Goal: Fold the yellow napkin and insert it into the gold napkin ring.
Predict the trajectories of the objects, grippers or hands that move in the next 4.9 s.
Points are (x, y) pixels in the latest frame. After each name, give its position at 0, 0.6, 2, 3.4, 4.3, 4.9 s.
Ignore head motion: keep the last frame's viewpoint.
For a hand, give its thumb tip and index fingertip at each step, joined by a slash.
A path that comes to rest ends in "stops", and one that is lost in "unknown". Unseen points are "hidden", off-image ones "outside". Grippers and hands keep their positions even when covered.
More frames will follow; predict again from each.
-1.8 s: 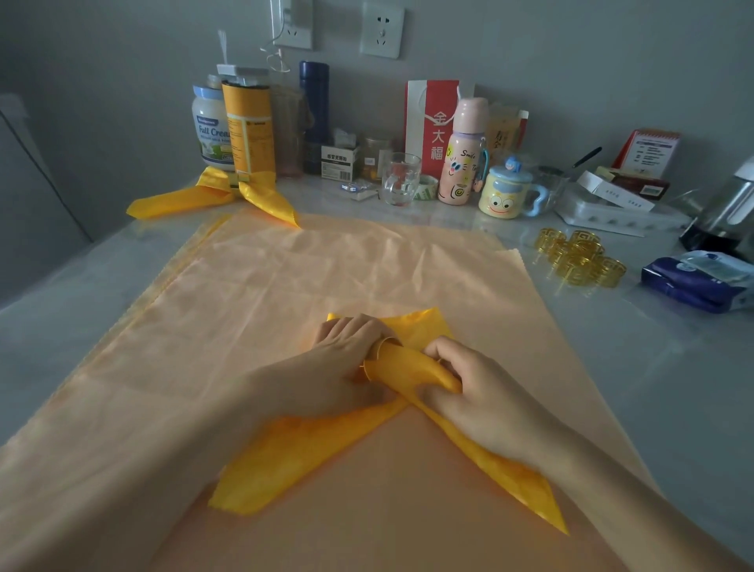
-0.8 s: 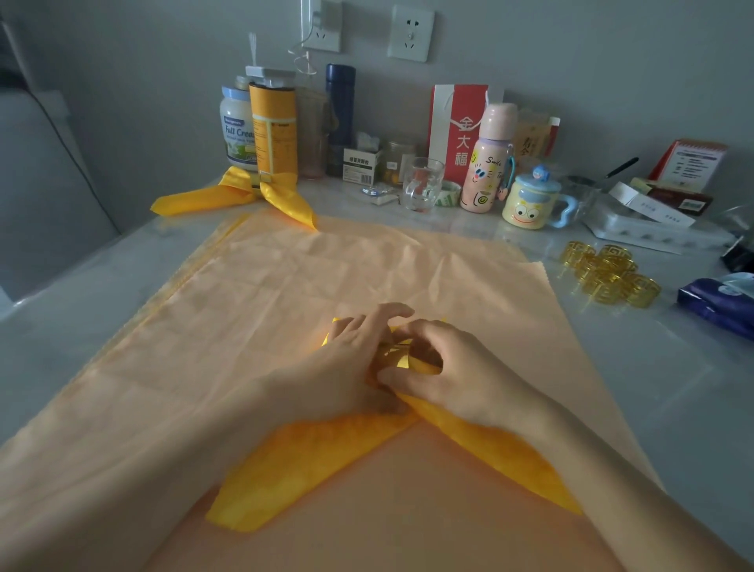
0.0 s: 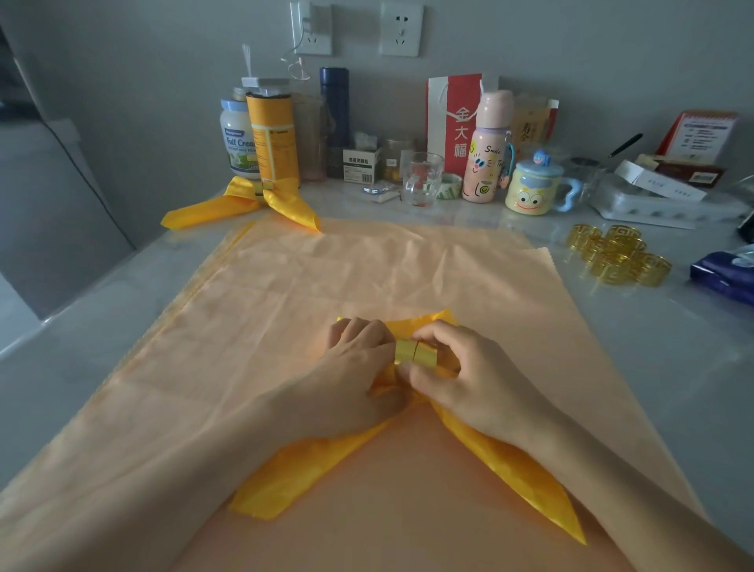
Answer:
yellow napkin: (412, 392) (381, 383) (399, 372) (414, 386) (421, 368) (431, 376)
gold napkin ring: (416, 354) (415, 357) (439, 330) (420, 340) (391, 347) (419, 353)
left hand: (412, 393)/(410, 358) (418, 336)/(426, 327) (419, 316)/(416, 312) (436, 369)/(452, 314) (422, 377)/(419, 321) (432, 387)/(420, 338)
right hand: (397, 365)/(402, 337) (390, 367)/(399, 328) (419, 336)/(435, 318) (422, 342)/(426, 352) (454, 323)/(443, 322) (445, 325)/(455, 341)

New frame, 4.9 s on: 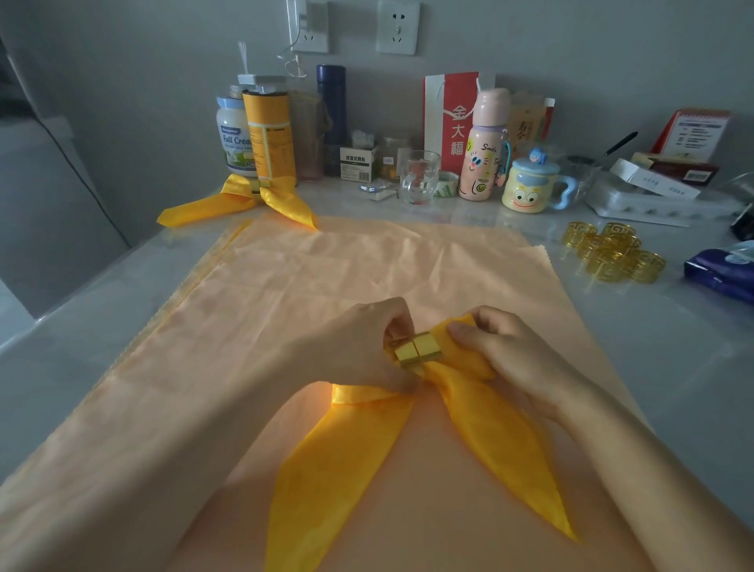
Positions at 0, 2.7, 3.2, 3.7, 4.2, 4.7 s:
yellow napkin: (428, 372) (444, 347) (413, 321) (346, 293) (342, 202) (344, 192)
gold napkin ring: (416, 349) (418, 328) (409, 300) (362, 276) (359, 189) (349, 179)
left hand: (429, 383)/(417, 334) (427, 344)/(428, 272) unknown
right hand: (442, 321)/(452, 337) (456, 304)/(449, 291) (449, 271)/(445, 264) (350, 298)/(349, 245) (350, 207)/(351, 180) (346, 191)/(346, 179)

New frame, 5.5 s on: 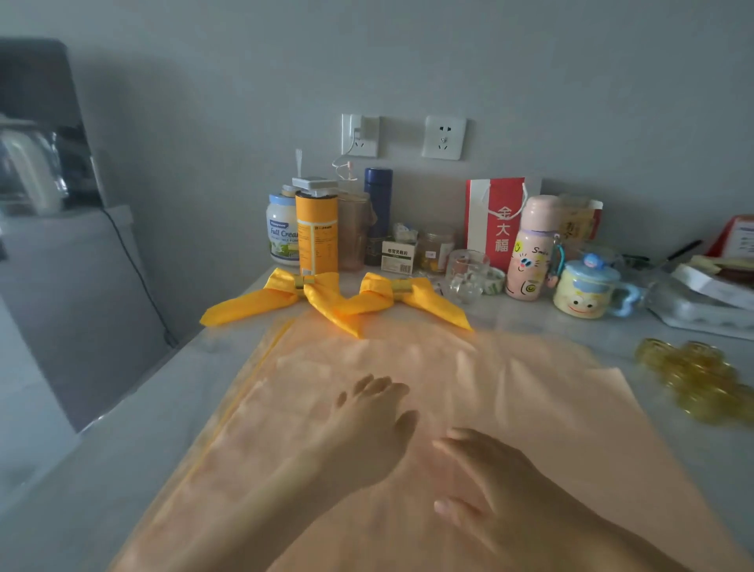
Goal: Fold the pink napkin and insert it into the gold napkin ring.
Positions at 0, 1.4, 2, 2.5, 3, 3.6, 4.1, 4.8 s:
pink napkin: (412, 436) (412, 436) (410, 453) (400, 486) (404, 486) (411, 487) (411, 489) (418, 492)
left hand: (413, 400)/(410, 370) outside unknown
right hand: (420, 493)/(420, 415) outside outside (518, 504)/(555, 521) (520, 481)/(556, 484) (536, 442)/(531, 455) (498, 417)/(513, 396) (510, 425)/(529, 430)

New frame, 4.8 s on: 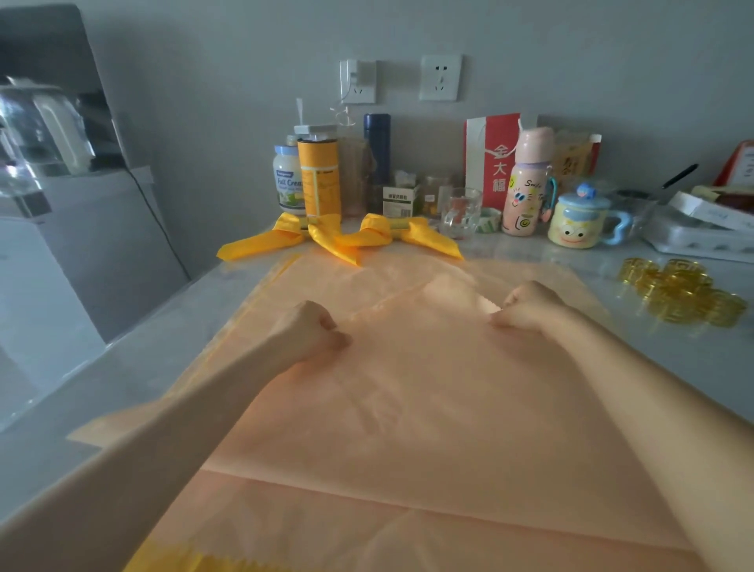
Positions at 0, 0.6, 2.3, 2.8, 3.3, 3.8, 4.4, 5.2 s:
pink napkin: (418, 407) (420, 402) (402, 384) (453, 404) (443, 396) (432, 403) (432, 404) (436, 399)
left hand: (349, 336)/(335, 338) (336, 331)/(324, 337) (391, 413)/(400, 359) (373, 451)/(345, 374) (335, 330)/(317, 316) (392, 312)/(372, 303) (386, 308)/(377, 310) (414, 297)/(417, 290)
right hand: (487, 324)/(503, 325) (489, 311)/(512, 324) (375, 449)/(361, 404) (589, 488)/(572, 396) (583, 355)/(577, 330) (490, 320)/(498, 305) (482, 306)/(499, 310) (488, 310)/(477, 298)

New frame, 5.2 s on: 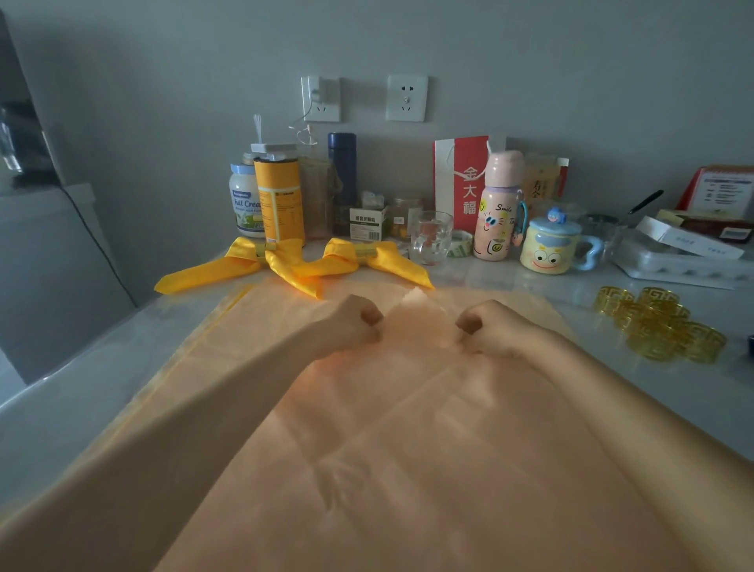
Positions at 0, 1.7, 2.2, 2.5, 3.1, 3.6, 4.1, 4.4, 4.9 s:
pink napkin: (406, 454) (408, 486) (407, 484) (407, 484) (418, 493) (420, 503) (347, 496) (345, 495) (396, 495)
left hand: (379, 337)/(383, 328) (381, 378)/(387, 377) (380, 370)/(371, 361) (374, 382)/(376, 357) (363, 407)/(383, 387) (404, 419)/(404, 408) (234, 449)/(242, 389) (10, 472)/(9, 425) (368, 430)/(375, 394)
right hand: (461, 350)/(449, 336) (455, 402)/(448, 404) (439, 371)/(439, 359) (457, 391)/(450, 376) (488, 402)/(462, 399) (439, 398)/(432, 384) (409, 419)/(407, 376) (410, 419)/(407, 377) (417, 421)/(407, 386)

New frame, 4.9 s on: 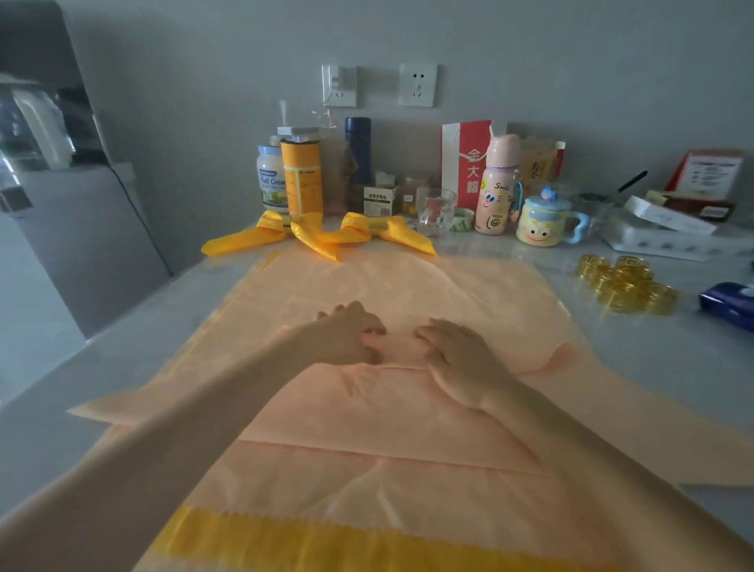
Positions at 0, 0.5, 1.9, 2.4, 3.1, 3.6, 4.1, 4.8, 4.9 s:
pink napkin: (401, 403) (421, 401) (414, 415) (421, 436) (421, 452) (413, 347) (415, 348) (356, 347) (356, 347)
left hand: (380, 353)/(386, 330) (366, 353)/(369, 338) (325, 382)/(354, 348) (327, 394)/(338, 374) (373, 441)/(366, 411) (353, 342)/(352, 324) (375, 352)/(374, 360) (270, 363)/(280, 323) (213, 363)/(224, 326)
right hand: (417, 341)/(411, 323) (495, 369)/(486, 352) (499, 406)/(474, 361) (545, 473)/(529, 451) (464, 462)/(461, 431) (473, 344)/(464, 335) (449, 364)/(449, 361) (391, 340)/(386, 313) (390, 342)/(385, 314)

